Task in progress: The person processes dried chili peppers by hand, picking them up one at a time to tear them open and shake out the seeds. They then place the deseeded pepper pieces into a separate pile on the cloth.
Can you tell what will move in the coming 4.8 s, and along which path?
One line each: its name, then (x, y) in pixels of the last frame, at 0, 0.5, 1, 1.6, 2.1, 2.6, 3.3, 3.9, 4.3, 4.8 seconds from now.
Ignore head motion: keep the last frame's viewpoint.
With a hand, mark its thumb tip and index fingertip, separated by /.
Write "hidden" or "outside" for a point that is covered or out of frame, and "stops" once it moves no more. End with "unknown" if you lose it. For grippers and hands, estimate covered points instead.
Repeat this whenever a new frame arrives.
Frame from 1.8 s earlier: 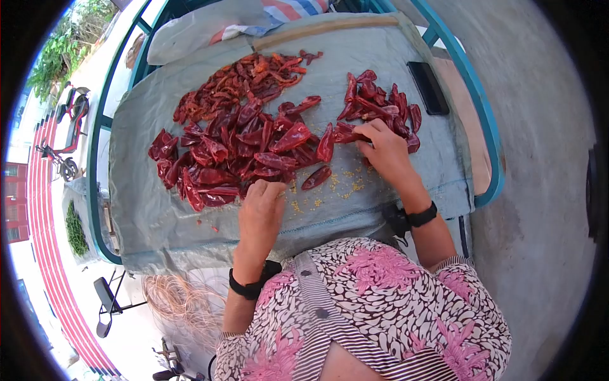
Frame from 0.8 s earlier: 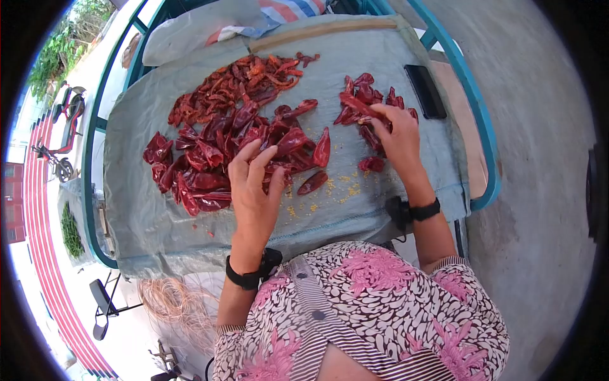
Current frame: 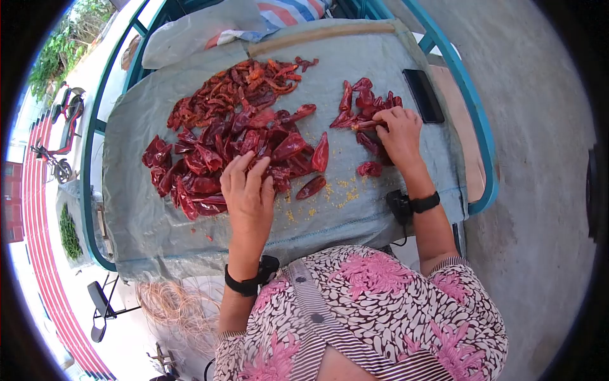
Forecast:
long thin dark chili: hidden hidden hidden hidden hidden hidden (305, 130) (327, 116) stops
narrow red dried chili: (364, 125) (301, 169) hidden hidden hidden hidden hidden hidden hidden hidden
left hand: (264, 179)/(264, 157) (292, 182)/(286, 163) (275, 180)/(273, 156) (283, 178)/(281, 153) (307, 179)/(303, 141) (278, 157)/(274, 138) (302, 157)/(289, 124) (293, 167)/(293, 141) (289, 164)/(293, 142) (283, 155)/(280, 144)
right hand: (380, 127)/(378, 117) (326, 168)/(319, 153) (351, 118)/(341, 112) (327, 147)/(319, 143) (314, 181)/(308, 177) (337, 129)/(331, 117) (318, 140)/(311, 123) (357, 102)/(359, 86) (350, 108)/(344, 101) (316, 161)/(311, 156)

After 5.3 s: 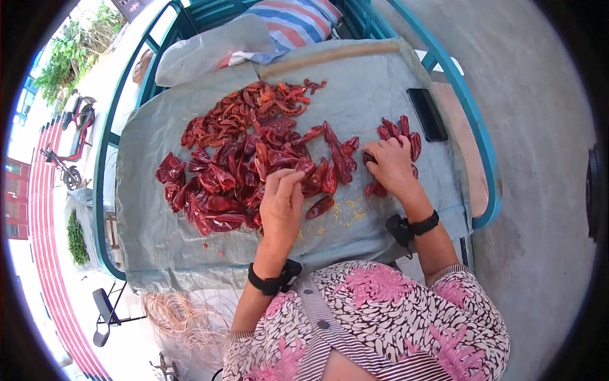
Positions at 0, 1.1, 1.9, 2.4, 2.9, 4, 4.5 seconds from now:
left hand: (298, 186)/(301, 174) (323, 215)/(325, 200) (322, 217)/(325, 202) stops
right hand: (371, 161)/(367, 147) (384, 164)/(378, 154) (384, 138)/(381, 125) (358, 148)/(351, 136) (391, 163)/(389, 148) (347, 157)/(344, 142) (380, 128)/(384, 112)

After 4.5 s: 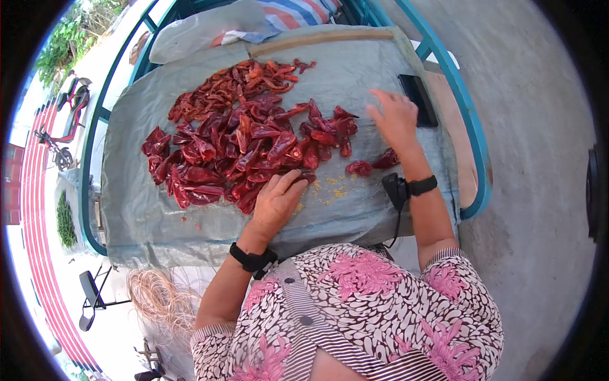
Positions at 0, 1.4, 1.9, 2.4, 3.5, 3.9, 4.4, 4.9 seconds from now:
wide purplish dried chili: (386, 159) (386, 159) (386, 159) (371, 163) (317, 182) (316, 187) hidden hidden
short dark red chili: hidden (398, 128) (407, 123) (382, 149) (342, 178) (341, 183) hidden hidden
left hand: (298, 193)/(305, 181) outside outside outside (127, 308)/(133, 295) (285, 205)/(290, 199) (290, 199)/(300, 189) (289, 194)/(293, 186)
right hand: (367, 107)/(372, 92) (403, 139)/(411, 126) (405, 134)/(410, 129) (388, 156)/(392, 155) (331, 183)/(335, 177) (335, 186)/(337, 178) (341, 152)/(344, 146) (340, 146)/(344, 117)

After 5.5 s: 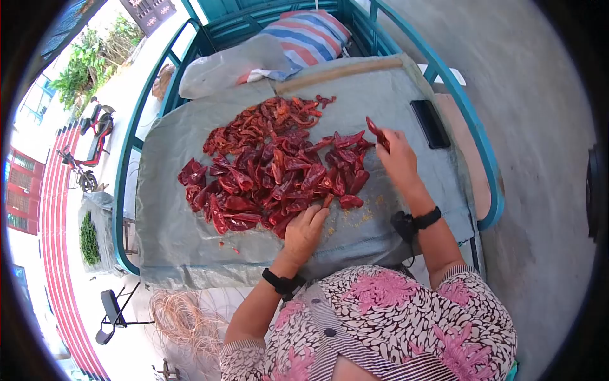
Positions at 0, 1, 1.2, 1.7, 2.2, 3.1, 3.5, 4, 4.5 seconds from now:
small crumpled red chili: (350, 202) (350, 202) (350, 202) (350, 202) (350, 202) (349, 196) (321, 172) hidden hidden
slender orange-red chili: (327, 201) (332, 204) (332, 203) (339, 209) (343, 170) hidden hidden hidden hidden
left hand: (319, 221)/(326, 211) (321, 224)/(329, 213) (321, 223)/(329, 213) (321, 227)/(332, 214) (330, 183)/(330, 165) (345, 208)/(348, 195) (318, 182)/(316, 160) (294, 191)/(283, 169) (291, 190)/(284, 170)
right hand: (379, 147)/(379, 130) (371, 165)/(367, 147) (389, 152)/(386, 133) (362, 153)/(347, 139) (389, 137)/(393, 117) (350, 164)/(348, 148) (368, 153)/(368, 137) (355, 159)/(353, 144) (346, 143)/(331, 133)

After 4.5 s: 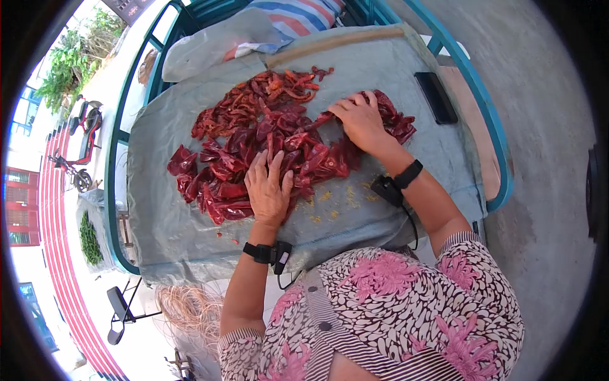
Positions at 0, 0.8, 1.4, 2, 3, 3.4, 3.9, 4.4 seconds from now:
right hand: (346, 118)/(330, 108) (351, 166)/(347, 134) (373, 145)/(367, 115) (344, 165)/(335, 150) (354, 146)/(346, 129) (319, 190)/(311, 173) (365, 148)/(368, 134) (333, 181)/(330, 165)

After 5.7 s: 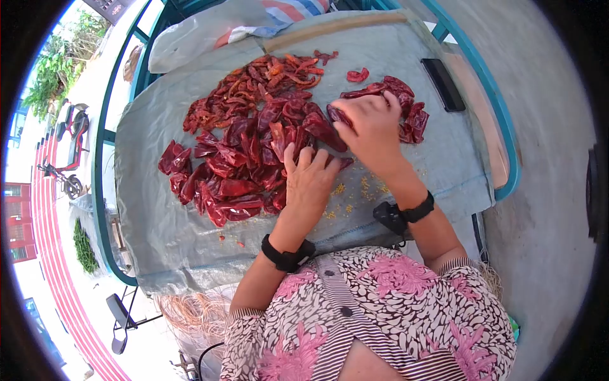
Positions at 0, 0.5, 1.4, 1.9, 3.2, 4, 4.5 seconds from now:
small curled red chili: (358, 75) (358, 75) (358, 75) (358, 75) hidden (310, 98) hidden
brownish red dried chili: (343, 163) (340, 168) (327, 175) hidden hidden hidden hidden
left hand: (328, 174)/(337, 160) (329, 183)/(335, 170) (316, 167)/(311, 155) (302, 194)/(298, 175) (308, 204)/(303, 186) (303, 204)/(297, 196) (297, 204)/(289, 196)
right hand: (339, 123)/(337, 105) (356, 109)/(358, 95) (372, 147)/(369, 132) (334, 183)/(320, 164) (333, 115)/(323, 93) (309, 113)/(295, 95) (305, 111)/(288, 90)

